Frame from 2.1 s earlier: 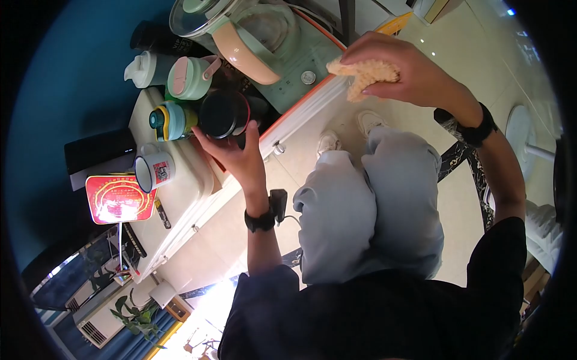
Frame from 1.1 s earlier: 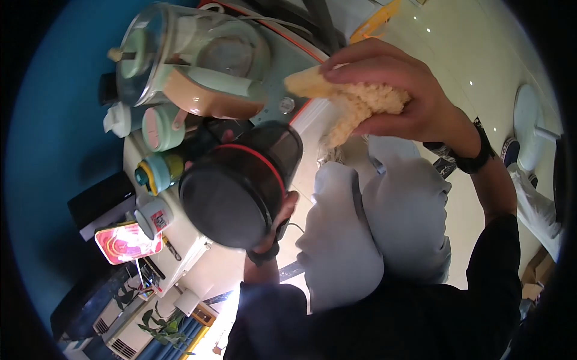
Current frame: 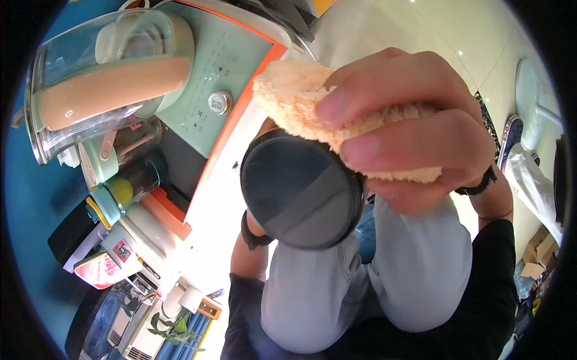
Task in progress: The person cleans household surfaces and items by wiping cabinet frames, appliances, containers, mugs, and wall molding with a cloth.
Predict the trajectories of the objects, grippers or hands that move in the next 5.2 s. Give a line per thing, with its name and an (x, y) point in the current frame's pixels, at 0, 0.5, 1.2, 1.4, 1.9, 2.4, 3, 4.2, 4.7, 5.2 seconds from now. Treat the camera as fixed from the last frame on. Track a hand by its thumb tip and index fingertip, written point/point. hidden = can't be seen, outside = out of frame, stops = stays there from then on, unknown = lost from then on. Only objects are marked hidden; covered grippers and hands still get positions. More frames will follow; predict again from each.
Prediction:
black travel mug with red ring: (302, 187) (312, 107) (307, 117) (324, 163) (257, 168) (275, 176) (341, 209) (304, 192) (299, 186) (238, 208)
fluffy peach cloth: (325, 112) (323, 159) (303, 167) (327, 112) (327, 122) (330, 130) (353, 136) (359, 123) (383, 120) (405, 104)
left hand: (327, 181)/(299, 122) (327, 173)/(320, 123) (326, 176)/(312, 130) (322, 174)/(300, 125) (307, 183)/(274, 130) (248, 193)/(257, 126) (287, 186)/(312, 145) (359, 219)/(353, 145) (340, 236)/(313, 204) (291, 244)/(211, 182)
right hand: (370, 171)/(361, 151) (320, 172)/(297, 149) (305, 182)/(288, 172) (312, 118)/(297, 102) (330, 135)/(302, 109) (327, 148)/(297, 127) (361, 152)/(326, 117) (337, 93)/(312, 63) (357, 141)/(335, 115) (384, 83)/(374, 62)

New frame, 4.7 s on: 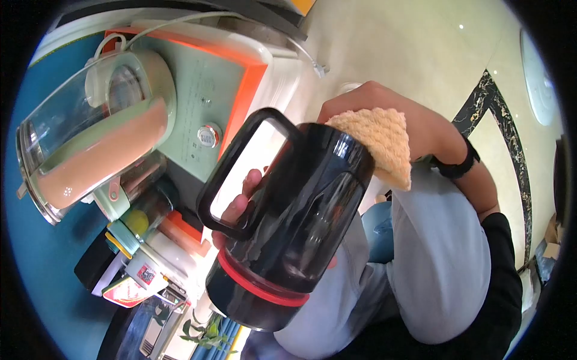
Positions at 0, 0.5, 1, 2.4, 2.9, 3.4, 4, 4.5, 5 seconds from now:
black travel mug with red ring: (290, 223) (229, 249) (160, 244) (158, 219) stops
fluffy peach cloth: (379, 139) (400, 123) (418, 97) (212, 224) (224, 203) (245, 148) (244, 78) (217, 57) (181, 54)
left hand: (342, 261)/(292, 259) (291, 272)/(202, 233) (173, 233)/(151, 244) (233, 228)/(202, 222) (241, 215)/(212, 203) (266, 179)/(232, 159) (302, 123)/(249, 83) (277, 102)/(195, 59) (246, 96)/(188, 48)
right hand: (350, 169)/(324, 139) (372, 101)/(360, 73) (401, 64)/(392, 39) (214, 226)/(193, 223) (224, 200)/(194, 202) (254, 151)/(219, 152) (264, 92)/(229, 58) (218, 72)/(192, 45) (202, 62)/(184, 37)

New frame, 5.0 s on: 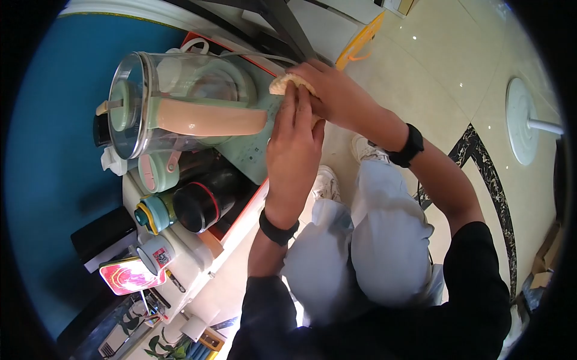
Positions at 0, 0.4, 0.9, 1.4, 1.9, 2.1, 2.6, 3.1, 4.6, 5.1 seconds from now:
fluffy peach cloth: (291, 85) (309, 85) (300, 73) (333, 89) (308, 69) (314, 72) (313, 75) (377, 135) (497, 325) (531, 287)
glass kettle with green lid and peach handle: (182, 103) (182, 103) (182, 103) (182, 103) (182, 103) (182, 103) (182, 103) (182, 103) (340, 232) (385, 265)
left hand: (322, 122)/(303, 84) (313, 115)/(310, 91) (304, 94)/(296, 79) (342, 115)/(331, 105) (322, 99)/(307, 88) (327, 103)/(311, 91) (339, 111)/(322, 89) (207, 153)/(204, 151) outside outside
right hand: (300, 95)/(293, 75) (329, 108)/(314, 78) (308, 87)/(311, 80) (341, 103)/(345, 98) (317, 81)/(322, 75) (321, 85)/(329, 80) (323, 83)/(331, 81) (378, 141)/(388, 131) (459, 334)/(518, 296) (489, 302)/(517, 288)

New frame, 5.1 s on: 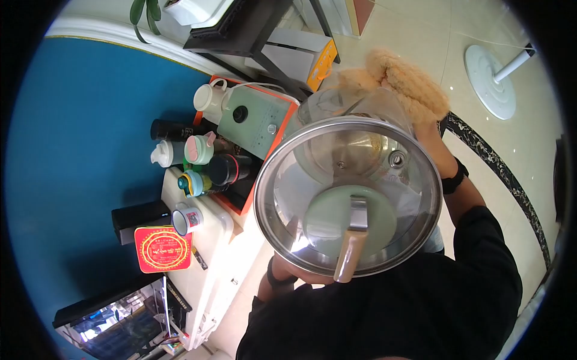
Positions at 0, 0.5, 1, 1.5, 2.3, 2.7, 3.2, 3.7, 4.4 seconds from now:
fluffy peach cloth: (406, 85) (470, 167) (454, 205) (485, 189) (387, 119) (347, 100) (362, 159) (303, 236) (435, 99)
glass kettle with green lid and peach handle: (349, 175) (372, 189) (378, 191) (403, 184) (343, 137) (277, 126) (278, 130) (301, 132) (314, 141)
left hand: (334, 269)/(334, 216) (355, 272)/(368, 224) (363, 284)/(383, 239) (374, 277)/(383, 256) (343, 250)/(342, 238) (292, 207)/(300, 218) (313, 229)/(318, 226) (359, 239)/(354, 214) (334, 258)/(326, 242)
right hand: (380, 113)/(377, 86) (435, 197)/(429, 147) (466, 261)/(462, 211) (487, 220)/(501, 172) (404, 147)/(407, 114) (316, 112)/(309, 74) (348, 159)/(348, 113) (306, 248)/(285, 223) (408, 102)/(406, 80)

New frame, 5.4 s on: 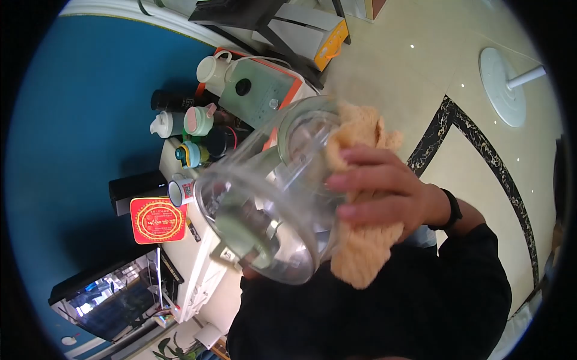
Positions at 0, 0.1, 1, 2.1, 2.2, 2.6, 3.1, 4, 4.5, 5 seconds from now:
fluffy peach cloth: (362, 193) (366, 202) (316, 189) (377, 183) (377, 184) (376, 185) (373, 185) (375, 186) (371, 182) (366, 178)
glass kettle with green lid and peach handle: (275, 189) (265, 210) (312, 259) (220, 84) (220, 83) (215, 74) (220, 70) (217, 81) stops
left hand: (217, 187)/(211, 182) (209, 216)/(210, 201) (253, 206)/(248, 208) (194, 111)/(184, 101) (197, 109)/(186, 100) (198, 93)/(188, 88) (199, 89)/(192, 85) (213, 96)/(194, 95) (153, 94)/(157, 92) (176, 69)/(176, 67)
right hand: (354, 237)/(336, 204) (356, 249)/(325, 211) (323, 206)/(311, 193) (376, 192)/(373, 179) (376, 192)/(373, 180) (378, 193)/(374, 180) (374, 192)/(370, 180) (373, 193)/(367, 178) (369, 191)/(362, 176) (363, 184)/(359, 171)

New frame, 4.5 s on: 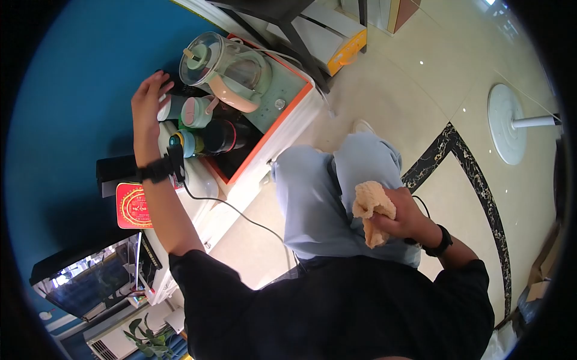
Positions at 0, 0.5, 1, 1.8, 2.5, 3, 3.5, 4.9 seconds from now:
fluffy peach cloth: (373, 209) (369, 203) (424, 149) (430, 139) (441, 146) (407, 156) (458, 198) (454, 187)
white mug with blue interior: (226, 54) (226, 54) (226, 54) (219, 40) (139, 25) (337, 129) (402, 132) (384, 215)
left hand: (157, 75)/(162, 73) (186, 50)/(186, 48) (204, 40)/(209, 43) (207, 43)/(209, 39) (141, 40)/(129, 9) (293, 174)/(361, 65) (411, 206)/(417, 56) (393, 212)/(351, 139)
right hand: (370, 217)/(365, 201) (365, 209)/(362, 194) (417, 153)/(411, 134) (432, 135)/(425, 127) (435, 150)/(426, 127) (395, 165)/(393, 117) (432, 190)/(444, 173) (442, 226)/(426, 177)

